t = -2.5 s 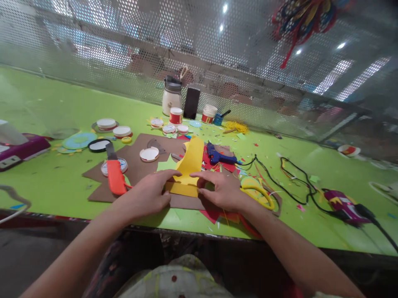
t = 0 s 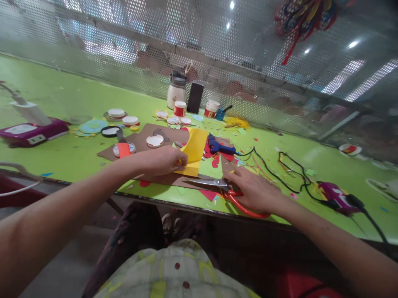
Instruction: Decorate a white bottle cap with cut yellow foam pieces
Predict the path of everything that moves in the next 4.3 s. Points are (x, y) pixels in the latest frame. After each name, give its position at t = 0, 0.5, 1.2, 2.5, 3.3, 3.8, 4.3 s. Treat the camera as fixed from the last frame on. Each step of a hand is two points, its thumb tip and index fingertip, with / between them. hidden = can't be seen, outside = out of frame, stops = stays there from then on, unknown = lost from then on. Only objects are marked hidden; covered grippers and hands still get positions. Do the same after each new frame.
scissors with red and yellow handles: (226, 187) (223, 185) (220, 185) (209, 184) (205, 184) (217, 188) (248, 178)
left hand: (181, 167)/(181, 171) (181, 167)/(180, 171) (182, 166)/(181, 171) (179, 166)/(182, 170) (179, 166)/(181, 170) (181, 154)/(181, 156) (178, 157)/(179, 161)
right hand: (230, 190)/(227, 186) (226, 189)/(222, 185) (225, 189)/(219, 184) (214, 185)/(209, 180) (213, 186)/(207, 180) (224, 190)/(215, 182) (250, 184)/(248, 173)

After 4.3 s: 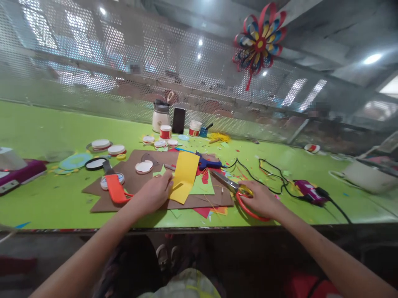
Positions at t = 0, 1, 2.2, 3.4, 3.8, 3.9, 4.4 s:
large yellow foam sheet: (185, 175) (179, 186) (152, 289) hidden hidden hidden hidden
small yellow foam strip: (173, 189) (169, 181) (151, 194) (142, 219) (147, 224) (159, 212) (173, 196)
light green foam sheet: (199, 185) (199, 185) (199, 185) (199, 185) (163, 180) (162, 182) (178, 184)
left hand: (171, 181)/(172, 184) (167, 184)/(163, 189) (152, 196)/(150, 199) (146, 219)/(144, 223) (153, 224)/(153, 228) (158, 213)/(157, 219) (168, 198)/(171, 199)
right hand: (241, 194)/(237, 184) (196, 185)/(181, 182) (176, 272)/(169, 250) (213, 203)/(210, 205) (168, 193)/(168, 187) (167, 195)/(166, 189) (185, 172)/(186, 173)

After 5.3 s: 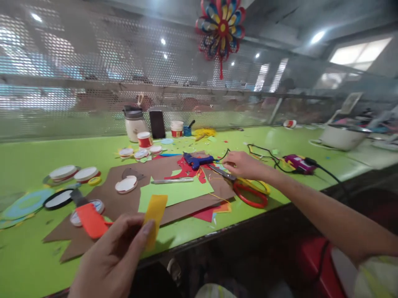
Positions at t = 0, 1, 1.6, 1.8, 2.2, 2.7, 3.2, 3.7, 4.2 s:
small yellow foam strip: (154, 219) (159, 163) (171, 152) (174, 149) (172, 150) (172, 160) (149, 143) (146, 141) (169, 157)
scissors with red and yellow handles: (234, 180) (245, 158) (198, 136) (204, 135) (200, 140) (194, 150) (195, 155) (192, 186) (193, 184)
left hand: (155, 222)/(152, 226) (163, 163)/(159, 165) (171, 159)/(168, 158) (170, 151)/(166, 154) (166, 152)/(163, 155) (171, 159)/(175, 165) (147, 148)/(145, 150) (142, 146)/(143, 145) (162, 157)/(169, 155)
right hand: (225, 167)/(223, 169) (240, 170)/(233, 155) (184, 144)/(187, 133) (188, 145)/(191, 135) (187, 149)/(189, 137) (180, 160)/(181, 146) (186, 160)/(185, 154) (201, 188)/(193, 188) (187, 160)/(175, 144)

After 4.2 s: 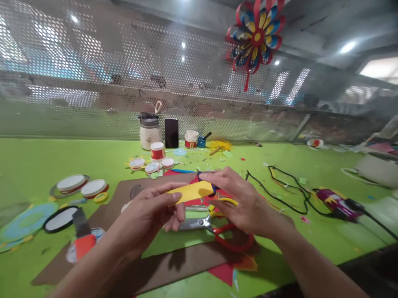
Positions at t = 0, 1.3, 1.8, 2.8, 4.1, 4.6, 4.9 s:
small yellow foam strip: (191, 192) (202, 197) (204, 195) (200, 197) (198, 199) (202, 195) (200, 196)
left hand: (184, 194)/(190, 186) (195, 210)/(202, 204) (194, 206)/(200, 201) (197, 206)/(192, 224) (203, 205)/(198, 223) (205, 206)/(201, 223) (209, 207)/(206, 220)
right hand: (214, 200)/(202, 181) (208, 201)/(208, 198) (207, 200)/(211, 190) (198, 204)/(197, 191) (206, 187)/(209, 194) (200, 198)/(200, 201) (200, 196)/(202, 202)

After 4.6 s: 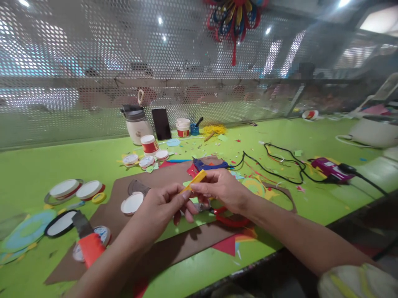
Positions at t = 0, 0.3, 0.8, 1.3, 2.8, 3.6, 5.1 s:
small yellow foam strip: (194, 182) (193, 183) (196, 180) (195, 180) (185, 182) stops
left hand: (198, 192)/(196, 209) (202, 192)/(201, 205) (195, 191)/(195, 202) (196, 190)/(197, 209) (187, 185)/(187, 178) (190, 186)/(188, 179) (178, 179)/(192, 179)
right hand: (192, 185)/(193, 188) (192, 183)/(196, 189) (196, 175)/(203, 183) (199, 178)/(200, 178) (200, 184)/(197, 178) (199, 185)/(202, 180) (200, 186)/(201, 184)

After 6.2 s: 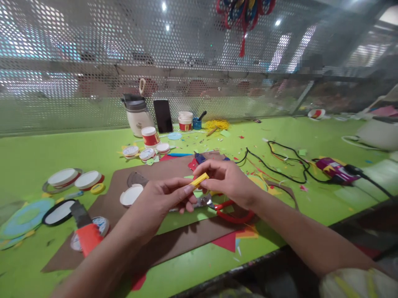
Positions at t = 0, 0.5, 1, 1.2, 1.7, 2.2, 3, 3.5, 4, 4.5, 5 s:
left hand: (198, 186)/(201, 194) (194, 185)/(194, 192) (196, 183)/(190, 183) (196, 186)/(190, 184) (192, 191)/(192, 183) (188, 194)/(193, 177) (202, 193)/(203, 214) (200, 190)/(200, 210) (201, 189)/(202, 206) (203, 188)/(204, 201) (201, 187)/(201, 200)
right hand: (201, 185)/(196, 176) (196, 185)/(199, 181) (199, 183)/(202, 180) (202, 182)/(201, 177) (213, 182)/(209, 177) (214, 182)/(212, 182) (208, 187)/(203, 183) (196, 188)/(199, 186) (198, 181)/(202, 184) (201, 174)/(206, 183) (194, 180)/(199, 187)

